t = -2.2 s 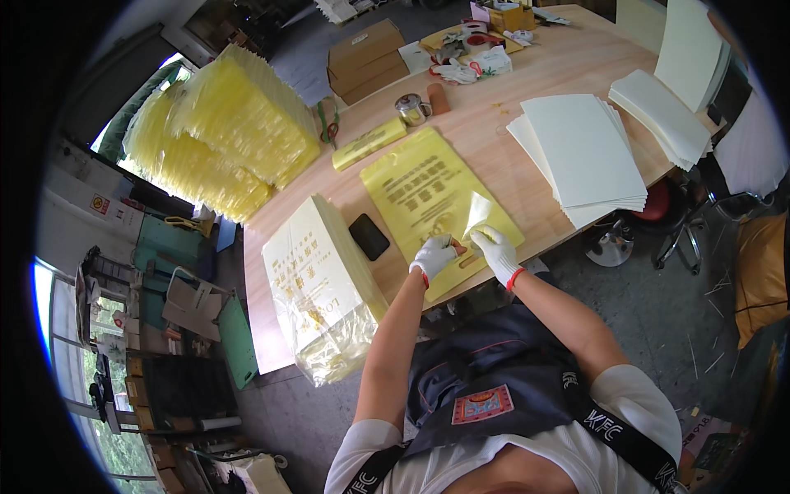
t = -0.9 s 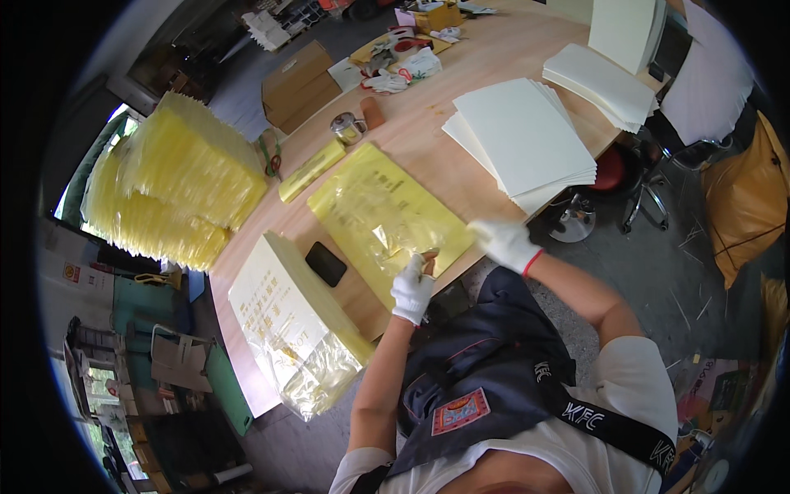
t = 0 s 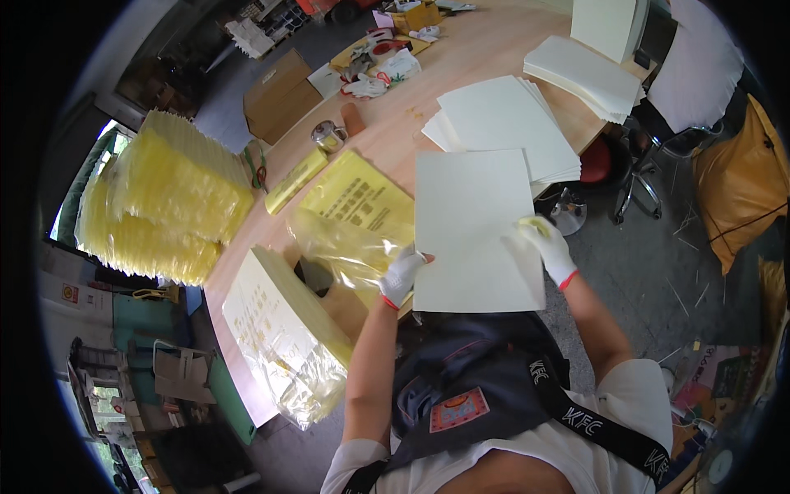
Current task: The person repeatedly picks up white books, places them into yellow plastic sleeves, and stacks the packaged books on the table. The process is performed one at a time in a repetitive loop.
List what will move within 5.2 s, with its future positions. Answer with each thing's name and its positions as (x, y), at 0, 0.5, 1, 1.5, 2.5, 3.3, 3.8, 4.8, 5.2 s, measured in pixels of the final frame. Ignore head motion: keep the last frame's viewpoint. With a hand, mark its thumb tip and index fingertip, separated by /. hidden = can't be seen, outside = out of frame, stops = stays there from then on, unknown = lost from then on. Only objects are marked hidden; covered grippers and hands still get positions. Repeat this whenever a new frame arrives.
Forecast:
yellow printed plastic sleeve: (348, 247) (363, 255) (323, 252) (370, 269) (399, 283) (267, 343) (272, 339) stops
thin white book: (476, 231) (462, 229) (420, 280) (397, 281) (391, 269) (261, 332) (264, 326) stops
yellow printed plastic sleeve: (368, 220) (368, 220) (368, 220) (368, 220) (368, 220) (368, 220) (368, 220) (368, 234) (367, 238)
left hand: (433, 258)/(439, 248) (383, 259)/(376, 229) (430, 338)/(428, 319) (435, 297)/(436, 290) (421, 395)/(414, 392) (272, 402)/(267, 399) (377, 322)/(368, 308) (374, 257)/(377, 257) (396, 240)/(401, 233)
right hand: (513, 237)/(504, 230) (490, 263)/(497, 252) (438, 277)/(433, 268) (445, 316)/(437, 301) (508, 332)/(519, 330) (311, 340)/(327, 336) (430, 351)/(432, 352) (389, 258)/(398, 264) (412, 257)/(416, 256)

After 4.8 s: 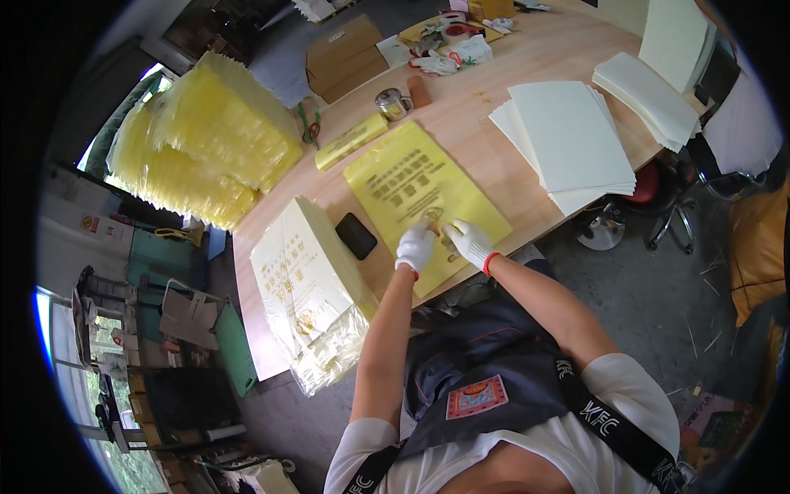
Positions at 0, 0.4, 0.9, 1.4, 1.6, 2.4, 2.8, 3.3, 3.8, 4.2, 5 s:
yellow printed plastic sleeve: (423, 204) (424, 207) (424, 211) (427, 217) (430, 219) (404, 226) (393, 246) (418, 242) (435, 267) (452, 302) (431, 287)
thin white book: (569, 135) (569, 135) (569, 135) (577, 140) (556, 200) (486, 208) (483, 271) (443, 242) (447, 278) (451, 291) (430, 272)
left hand: (426, 227)/(429, 228) (458, 213)/(464, 207) (469, 257)/(473, 250) (513, 232)/(517, 226) (499, 230)/(509, 228) (387, 224)/(383, 192) (471, 327)/(471, 299) (488, 269)/(497, 255) (422, 334)/(421, 333) (448, 394)/(441, 394) (413, 335)/(387, 309)
right hand: (443, 230)/(449, 239) (468, 234)/(471, 234) (497, 240)/(495, 231) (552, 191)/(556, 185) (522, 260)/(524, 247) (544, 261)/(552, 256) (504, 269)/(505, 267) (472, 289)/(470, 271) (513, 293)/(520, 282) (537, 351)/(549, 351) (501, 298)/(501, 301)

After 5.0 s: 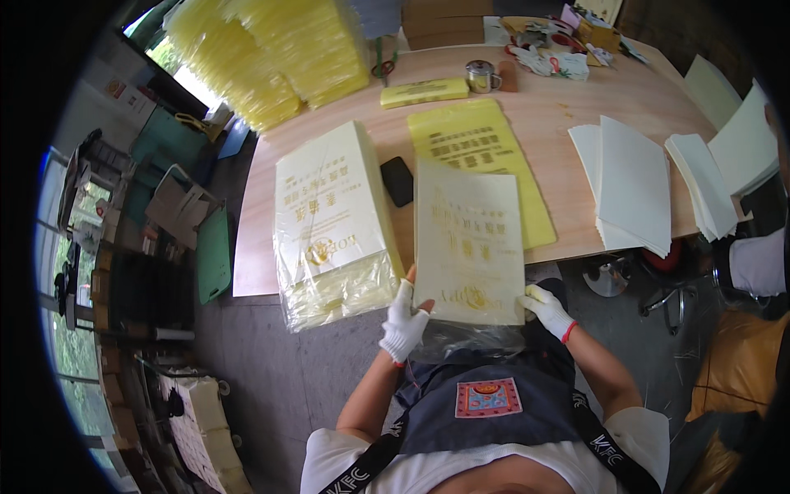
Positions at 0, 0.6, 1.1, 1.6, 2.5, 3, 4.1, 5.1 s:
yellow printed plastic sleeve: (469, 262) (328, 218) (337, 214) stops
thin white book: (469, 247) (326, 202) (334, 196) stops
yellow printed plastic sleeve: (481, 170) (481, 170) (481, 170) (486, 176) (489, 191) (484, 190) (477, 211) (485, 217)
thin white book: (634, 180) (634, 180) (634, 180) (634, 180) (634, 180) (632, 183) (541, 221) (491, 256)
left hand: (430, 303)/(413, 267) (302, 276)/(290, 258) (494, 245)/(489, 238) (487, 217)/(487, 215) (540, 256)/(546, 250) (543, 238)/(545, 230) (450, 152)/(470, 129) (506, 292)/(511, 290)
right hand: (520, 298)/(518, 301) (377, 265)/(401, 240) (466, 317)/(467, 311) (497, 227)/(505, 234) (519, 238)/(520, 223) (603, 213)/(609, 208) (584, 283)/(591, 270) (533, 288)/(541, 263)

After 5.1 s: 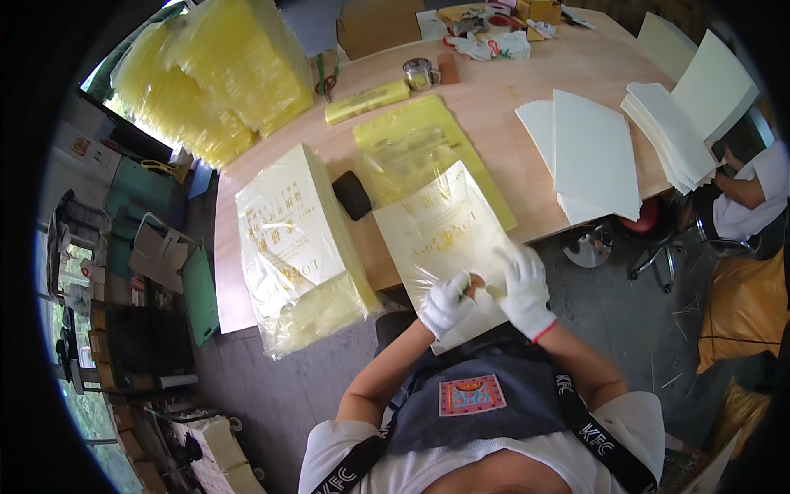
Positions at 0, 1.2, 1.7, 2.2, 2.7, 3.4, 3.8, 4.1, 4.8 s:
yellow printed plastic sleeve: (434, 216) (450, 228) (313, 232) (296, 236) stops
thin white book: (449, 253) (447, 212) (308, 212) (291, 221) stops
left hand: (472, 286)/(477, 284) (402, 321)/(400, 325) (280, 306)/(285, 298) (280, 328)/(293, 318) (576, 358)/(599, 297) (490, 250)/(484, 226) (460, 243)/(453, 238) (450, 217)/(451, 218) (487, 199)/(501, 188)
right hand: (498, 278)/(501, 252) (537, 290)/(539, 293) (398, 261)/(392, 266) (382, 311)/(383, 305) (492, 277)/(494, 268) (504, 280)/(506, 276) (504, 297)/(506, 291) (477, 249)/(472, 260) (459, 202)/(466, 196)

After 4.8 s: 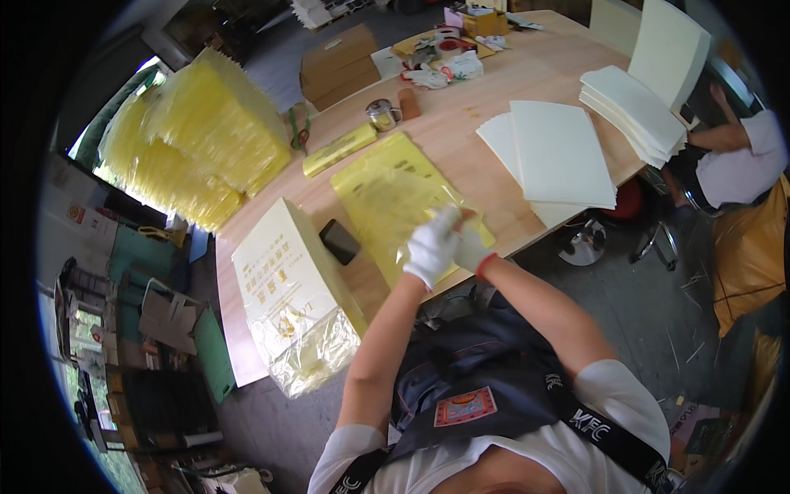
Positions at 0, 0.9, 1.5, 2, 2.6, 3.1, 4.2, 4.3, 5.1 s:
yellow printed plastic sleeve: (407, 210) (406, 218) (413, 236) (403, 227) (418, 217) (411, 238) (438, 274) (436, 275) (290, 294)
thin white book: (560, 153) (558, 155) (506, 239) (453, 254) (452, 262) (444, 265) (433, 261) (431, 262) (284, 281)
left hand: (455, 225)/(465, 212) (479, 247)/(480, 241) (500, 282)/(485, 243) (377, 227)/(388, 196) (485, 288)/(505, 267) (447, 288)/(452, 283) (411, 373)/(412, 367) (407, 366)/(406, 362) (284, 374)/(292, 375)
right hand: (434, 233)/(441, 226) (532, 198)/(534, 192) (517, 248)/(508, 246) (503, 278)/(504, 269) (458, 273)/(454, 252) (466, 299)/(462, 275) (534, 320)/(542, 322) (533, 310)/(541, 311) (340, 334)/(342, 326)

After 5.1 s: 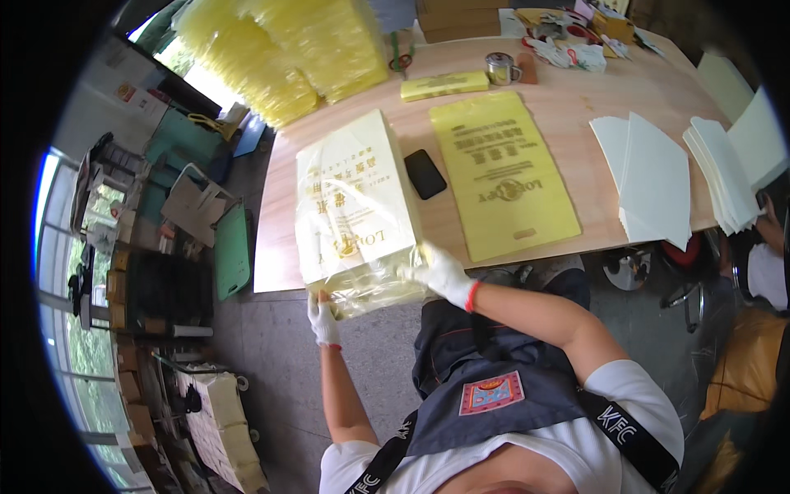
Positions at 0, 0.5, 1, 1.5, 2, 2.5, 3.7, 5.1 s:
yellow printed plastic sleeve: (504, 173) (504, 173) (506, 174) (506, 182) (512, 181) (528, 172) (514, 200) (522, 276)
thin white book: (655, 179) (655, 179) (655, 179) (655, 179) (655, 179) (658, 182) (526, 232) (515, 266)
left hand: (317, 297)/(324, 299) (514, 245)/(507, 236) (512, 218)/(508, 219) (504, 173)/(509, 164) (542, 243)/(549, 236) (578, 228)/(580, 221) (551, 261)/(555, 216) (478, 377)/(475, 374)
right hand: (401, 271)/(403, 264) (502, 309)/(498, 305) (523, 238)/(524, 242) (543, 226)/(547, 235) (538, 223)/(537, 213) (625, 204)/(627, 204) (572, 261)/(574, 250) (571, 361)/(580, 364)

